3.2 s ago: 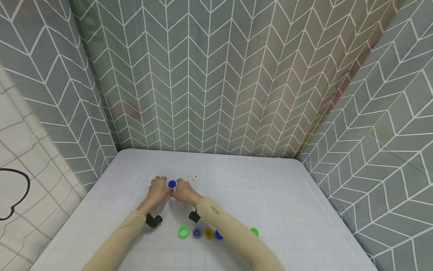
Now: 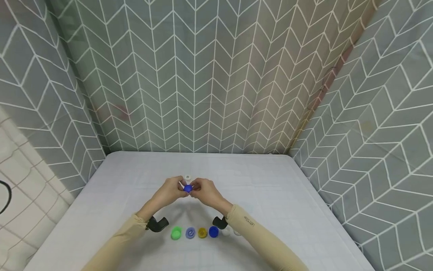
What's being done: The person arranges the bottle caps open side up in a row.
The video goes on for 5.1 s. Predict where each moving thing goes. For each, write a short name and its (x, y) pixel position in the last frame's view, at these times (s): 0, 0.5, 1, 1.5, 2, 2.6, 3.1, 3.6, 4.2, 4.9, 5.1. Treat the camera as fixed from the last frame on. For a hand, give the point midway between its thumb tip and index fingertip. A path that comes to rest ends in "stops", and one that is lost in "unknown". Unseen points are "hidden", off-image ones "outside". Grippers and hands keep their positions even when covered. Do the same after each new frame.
small blue bottle cap: (188, 188) (206, 192) (214, 194) (217, 188) (218, 191) (216, 190) (226, 196) (247, 202) (260, 220) (259, 224) (259, 224)
left hand: (184, 193) (203, 197) (212, 198) (212, 192) (213, 196) (213, 193) (224, 200) (244, 207) (256, 225) (255, 229) (255, 231)
right hand: (187, 191) (204, 195) (213, 197) (217, 192) (215, 195) (215, 193) (225, 199) (245, 206) (260, 224) (260, 228) (259, 230)

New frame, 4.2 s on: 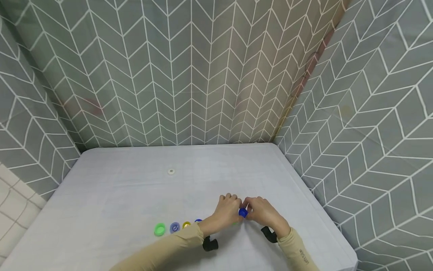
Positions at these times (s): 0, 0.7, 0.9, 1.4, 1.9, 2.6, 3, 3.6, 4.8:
left hand: (240, 217) (240, 221) (240, 222) (237, 217) (213, 207) (168, 187) (161, 177) (162, 175) (167, 178)
right hand: (244, 216) (244, 220) (243, 221) (237, 216) (214, 206) (183, 185) (172, 178) (168, 175) (169, 177)

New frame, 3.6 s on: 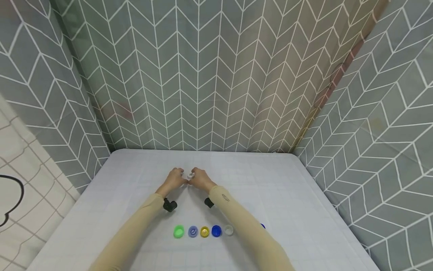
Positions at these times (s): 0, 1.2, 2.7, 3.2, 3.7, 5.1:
small white bottle cap: (190, 175) (191, 177) (206, 190) (213, 197) (217, 196) (217, 194)
left hand: (183, 177) (187, 180) (203, 195) (211, 202) (214, 198) (216, 197)
right hand: (188, 178) (189, 180) (205, 193) (213, 199) (217, 198) (217, 196)

